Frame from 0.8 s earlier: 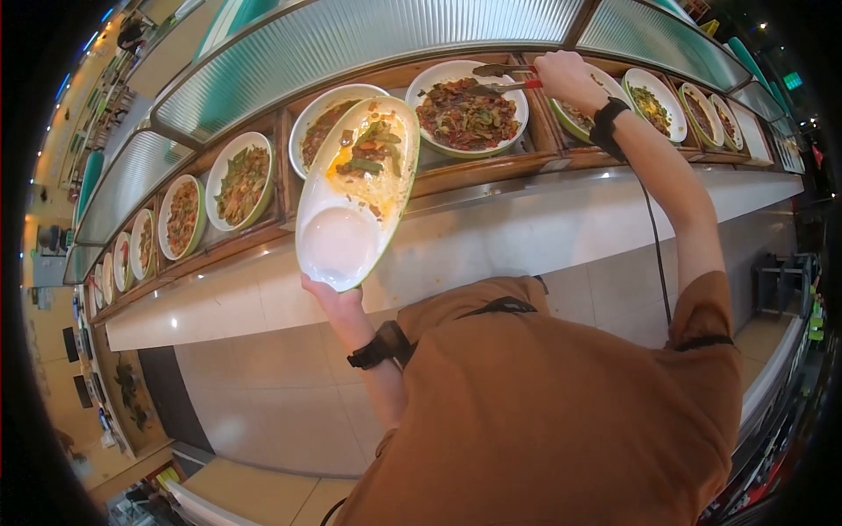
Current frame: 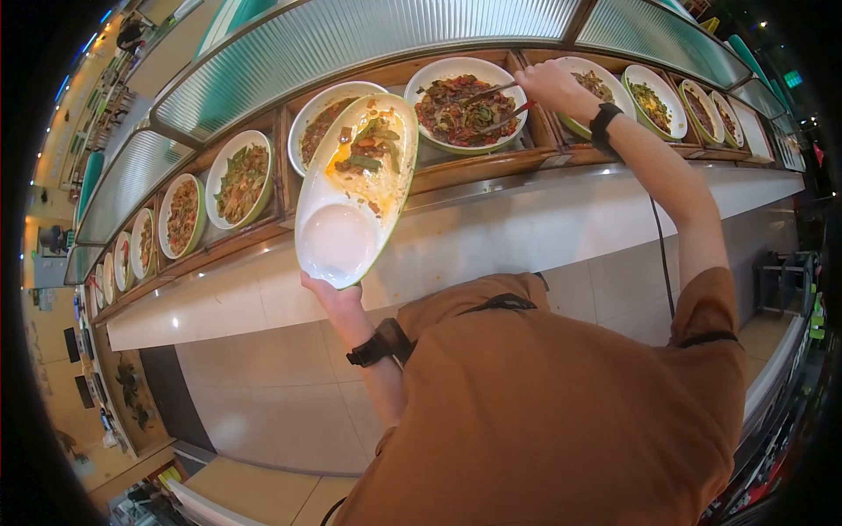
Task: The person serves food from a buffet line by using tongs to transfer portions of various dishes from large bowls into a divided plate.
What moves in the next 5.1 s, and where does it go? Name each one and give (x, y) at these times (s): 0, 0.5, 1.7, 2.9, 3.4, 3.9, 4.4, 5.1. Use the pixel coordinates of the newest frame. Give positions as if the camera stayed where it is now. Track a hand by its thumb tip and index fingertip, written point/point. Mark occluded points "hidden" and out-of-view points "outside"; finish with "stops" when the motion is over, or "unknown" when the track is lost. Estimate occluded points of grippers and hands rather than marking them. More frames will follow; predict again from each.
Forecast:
white oval divided plate: (355, 189) (356, 189) (357, 191) (357, 192) (358, 192) (357, 190) (368, 222) (321, 336)
metal tongs with red handles: (505, 103) (487, 77) (479, 86) (425, 104) (426, 103) (458, 68) (572, 168) (544, 201)
portion of stir-fried meat and green peppers: hidden hidden (442, 86) (382, 105) (382, 110) hidden hidden hidden
left hand: (304, 260)/(316, 242) (305, 259)/(318, 240) (302, 263)/(315, 241) (302, 261)/(315, 241) (303, 263)/(315, 242) (304, 266)/(312, 244) (311, 307)/(317, 280) (312, 419)/(305, 400)
right hand: (532, 88)/(532, 80) (523, 79)/(516, 71) (510, 94)/(512, 84) (465, 109)/(468, 104) (468, 104)/(470, 102) (476, 113)/(493, 121) (560, 198)/(564, 200) (535, 235)/(539, 236)

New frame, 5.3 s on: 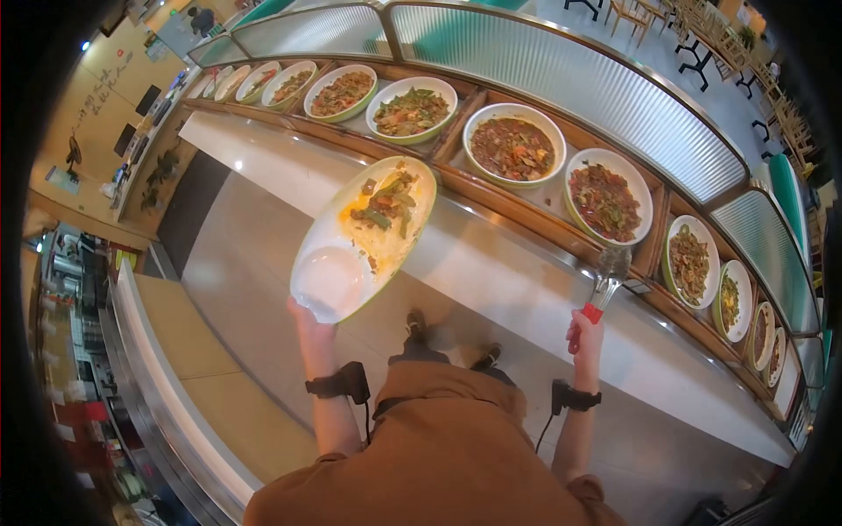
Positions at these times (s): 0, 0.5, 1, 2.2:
white oval divided plate: (363, 238) (366, 164) (372, 153) (375, 155)
metal tongs with red handles: (600, 296) (532, 282) (528, 213) (547, 142)
left hand: (296, 288)/(308, 272) (295, 189)/(314, 177) (305, 179)/(326, 168) (311, 182)/(328, 175)
right hand: (574, 311)/(576, 315) (507, 291)/(510, 295) (504, 230)/(507, 240) (573, 161)/(579, 159)

